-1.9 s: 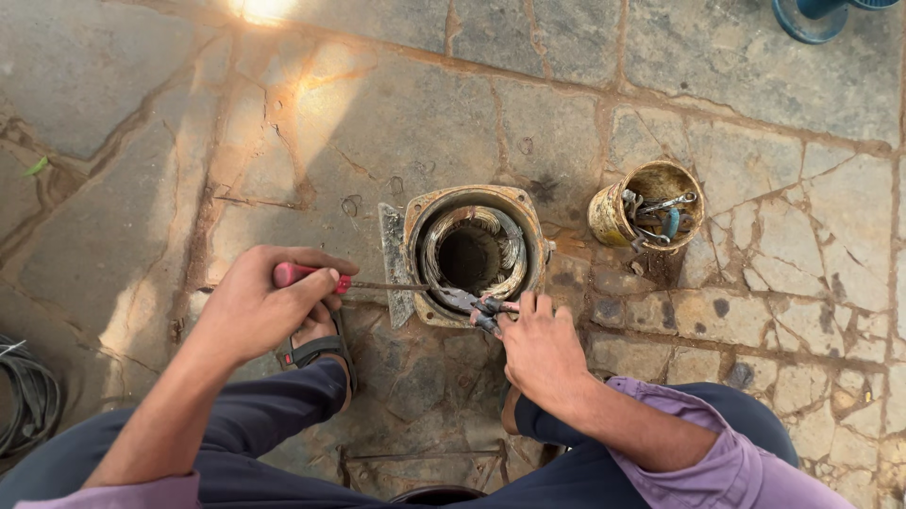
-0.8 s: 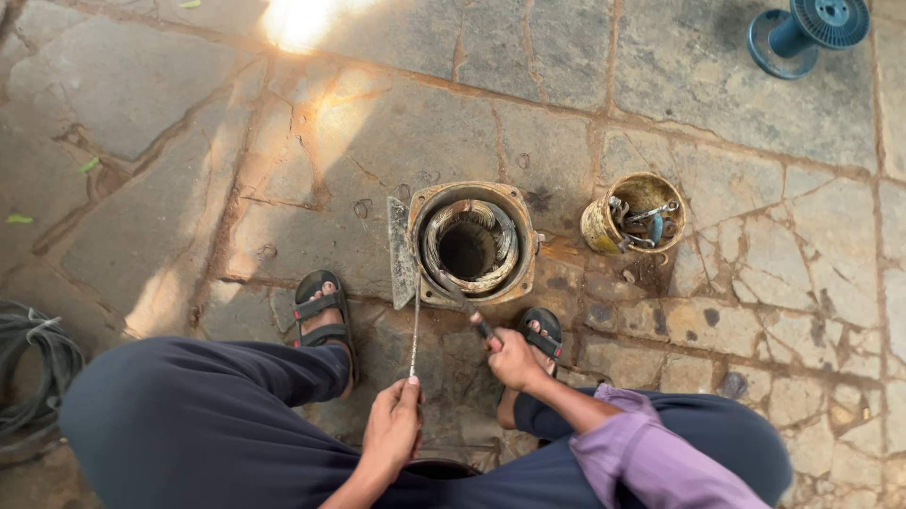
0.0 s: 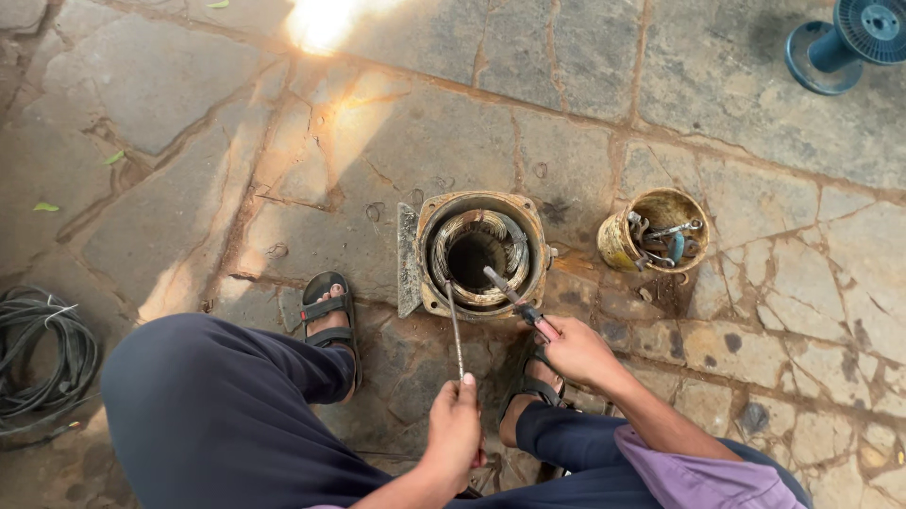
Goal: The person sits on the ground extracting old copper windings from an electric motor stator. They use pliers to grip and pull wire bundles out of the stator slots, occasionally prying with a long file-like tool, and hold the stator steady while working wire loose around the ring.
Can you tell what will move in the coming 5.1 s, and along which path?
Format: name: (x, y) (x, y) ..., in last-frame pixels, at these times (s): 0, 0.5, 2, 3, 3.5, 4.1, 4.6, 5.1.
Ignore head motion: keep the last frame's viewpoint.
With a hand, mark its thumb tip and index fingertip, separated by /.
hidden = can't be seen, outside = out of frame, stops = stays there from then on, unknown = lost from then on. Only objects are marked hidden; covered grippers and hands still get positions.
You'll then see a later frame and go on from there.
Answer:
red-handled long screwdriver: (462, 370) (440, 358) (449, 323) (433, 314) (463, 319) (473, 278) (458, 288) (447, 289)
pink-handled pliers: (528, 312) (504, 309) (524, 322) (519, 407) (619, 388) (579, 308) (506, 315) (502, 319)
left hand: (469, 380)/(476, 402) (444, 367)/(452, 389) (451, 333)/(465, 353) (437, 326)/(446, 352) (469, 332)/(471, 360) (487, 329)/(489, 329) (486, 337)/(487, 339) (477, 345)/(474, 350)
right hand: (556, 345)/(529, 324) (528, 339)/(519, 317) (526, 350)/(531, 362) (523, 477)/(521, 452) (600, 464)/(585, 399) (546, 359)/(546, 335) (512, 371)/(497, 343) (495, 375)/(480, 336)

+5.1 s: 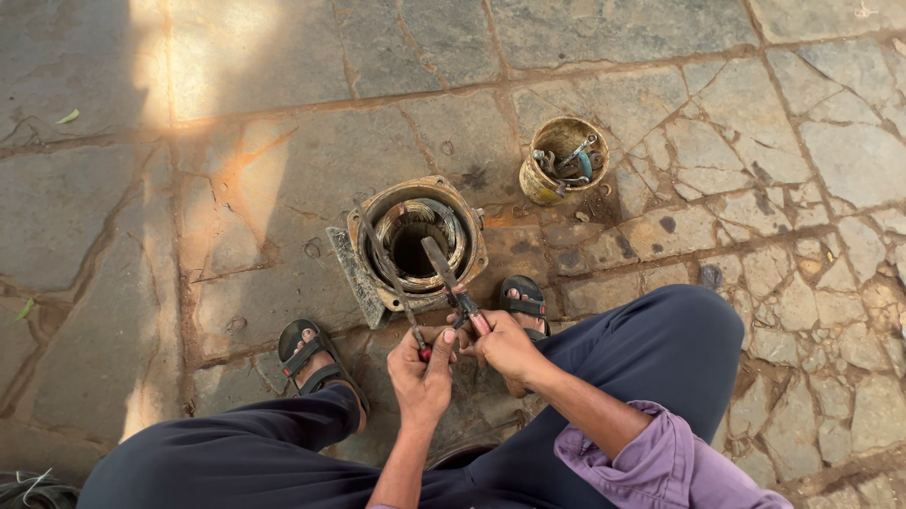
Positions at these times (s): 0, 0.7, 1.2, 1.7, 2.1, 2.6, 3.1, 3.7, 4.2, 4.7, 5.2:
red-handled long screwdriver: (402, 297) (362, 327) (425, 322) (385, 303) (355, 286) (347, 259) (347, 268) (350, 265) (353, 266) (351, 253) (347, 251)
pink-handled pliers: (463, 301) (507, 273) (511, 261) (505, 215) (503, 214) (501, 217) (464, 228) (467, 221) (478, 253) (487, 233) (500, 232)
left hand: (448, 332)/(448, 337) (397, 349)/(384, 332) (448, 360)/(443, 360) (410, 322)/(407, 318) (376, 302)/(358, 304) (362, 275)/(347, 286) (369, 292)/(354, 299) (370, 292)/(357, 297) (374, 296)/(360, 301) (365, 273)/(350, 279) (361, 272)/(348, 280)
right hand: (477, 351)/(451, 324) (513, 322)/(494, 299) (519, 305)/(495, 289) (530, 245)/(525, 220) (533, 231)/(528, 203) (539, 235)/(528, 207) (499, 247)/(481, 212) (494, 227)/(508, 200) (509, 285)/(510, 284) (499, 280)/(478, 272) (519, 256)/(515, 250)

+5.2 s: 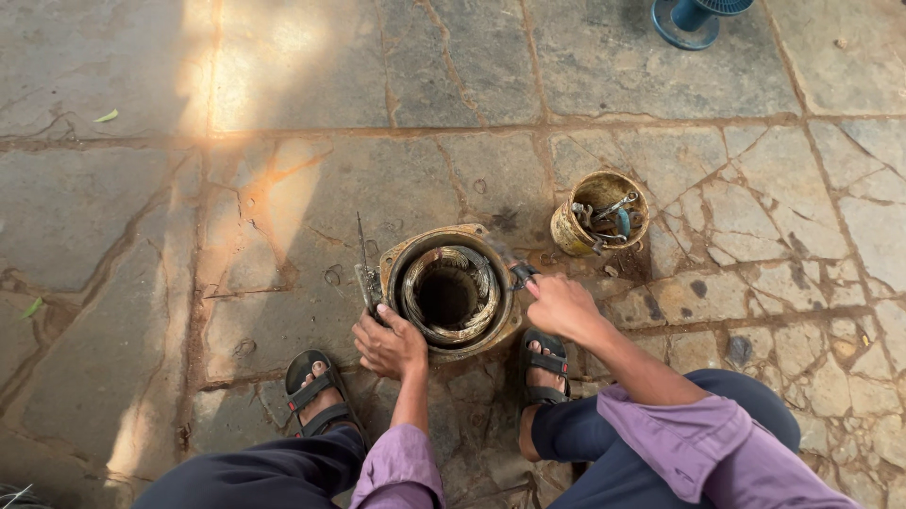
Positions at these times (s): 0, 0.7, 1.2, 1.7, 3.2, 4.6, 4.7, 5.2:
pink-handled pliers: (522, 273) (489, 272) (491, 270) (470, 366) (495, 270) (548, 354) (537, 330) (461, 298)
right hand: (540, 301)/(536, 293) (518, 309)/(502, 265) (531, 297)/(542, 275) (505, 429)/(486, 405) (525, 302)/(520, 266) (571, 405)/(548, 393) (555, 378)/(537, 365) (489, 343)/(448, 310)

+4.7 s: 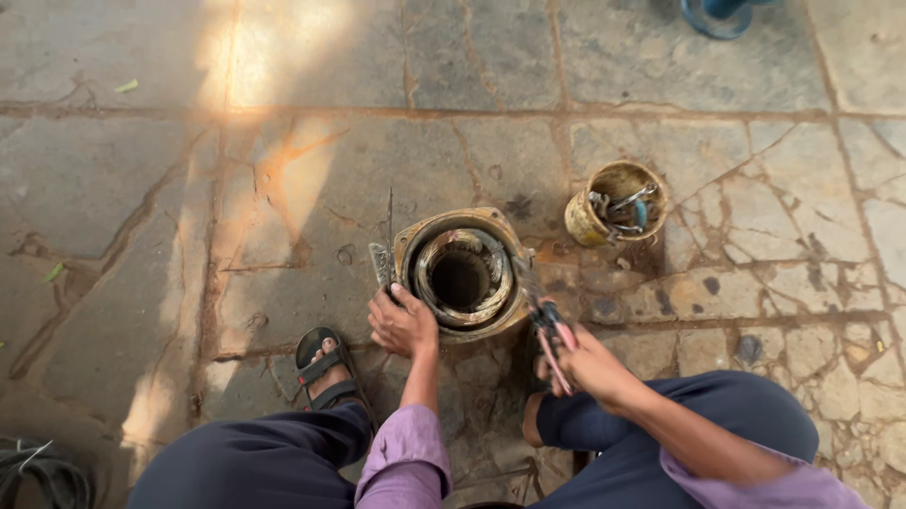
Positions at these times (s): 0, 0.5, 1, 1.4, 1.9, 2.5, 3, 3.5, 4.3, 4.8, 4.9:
red-handled long screwdriver: (391, 254) (390, 260) (394, 262) (392, 262) (388, 256) (437, 226) (427, 227) (406, 248) (381, 234) (387, 207) (389, 204)
pink-handled pliers: (546, 320) (471, 284) (479, 282) (474, 281) (513, 329) (554, 186) (575, 199) (473, 278) (464, 296) (483, 342) (484, 319)
electric motor stator in metal housing: (460, 274) (458, 277) (460, 278) (459, 277) (457, 274) (443, 277) (440, 280) (457, 276) stops
left hand: (394, 280)/(381, 281) (392, 283)/(382, 284) (397, 285)/(385, 286) (395, 285)/(383, 286) (391, 278)/(378, 280) (433, 246)/(420, 236) (416, 245)/(407, 245) (406, 278)/(392, 295) (387, 275)/(392, 276) (400, 233)/(402, 237) (401, 226)/(403, 231)
right hand: (562, 368)/(544, 355) (498, 330)/(457, 295) (507, 320)/(474, 300) (502, 320)/(482, 301) (526, 373)/(518, 364) (555, 255)/(527, 200) (572, 270)/(544, 217) (487, 323)/(458, 292) (490, 345)/(461, 314) (492, 373)/(495, 365) (499, 371)/(487, 354)

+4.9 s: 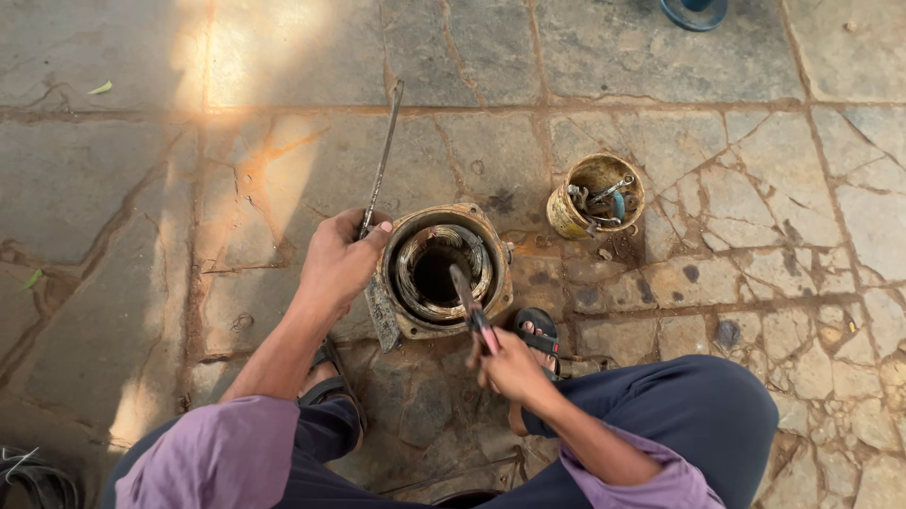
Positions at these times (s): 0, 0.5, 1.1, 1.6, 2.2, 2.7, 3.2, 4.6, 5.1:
red-handled long screwdriver: (372, 201) (354, 207) (360, 219) (353, 207) (379, 229) (358, 269) (361, 271) (357, 270) (361, 252)
pink-handled pliers: (474, 314) (448, 273) (448, 275) (452, 278) (566, 247) (524, 242) stops
left hand: (385, 223)/(388, 228) (368, 239)/(369, 236) (371, 253)/(373, 254) (365, 238)/(368, 238) (386, 249)/(371, 255) (339, 281)/(342, 269) (338, 284)/(337, 279) (340, 281)/(330, 279) (342, 260)/(335, 257)
right hand: (490, 365)/(478, 349) (470, 315)/(439, 284) (472, 326)/(442, 293) (463, 303)/(467, 308) (571, 282)/(563, 279) (507, 272)/(511, 281) (502, 249)/(508, 251) (504, 254)/(511, 247) (502, 251)/(512, 238)

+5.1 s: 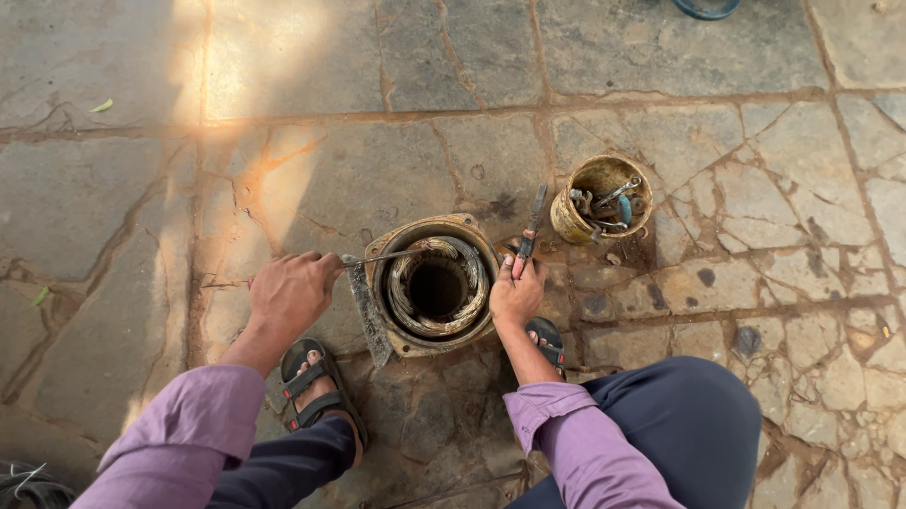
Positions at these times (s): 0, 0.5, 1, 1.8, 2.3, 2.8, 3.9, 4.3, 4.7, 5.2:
red-handled long screwdriver: (361, 262) (363, 252) (366, 253) (367, 260) (366, 260) (366, 259) (344, 248) (332, 243) (360, 254) (369, 268)
pink-handled pliers: (525, 246) (497, 351) (445, 396) stops
left hand: (341, 271)/(335, 268) (343, 267)/(339, 256) (343, 264)/(350, 255) (343, 272)/(351, 265) (337, 274)/(348, 268) (340, 271)/(345, 268) (323, 265)/(323, 251) (313, 257)/(312, 242) (335, 264)/(335, 253) (351, 279)/(350, 272)
right hand: (507, 256)/(517, 243) (488, 336)/(479, 358) (496, 245)/(503, 242) (443, 253)/(451, 253) (435, 244)/(435, 244) (431, 251)/(429, 242) (444, 229)/(440, 240) (455, 239)/(453, 252) (437, 259)/(450, 262) (434, 273)/(445, 282)

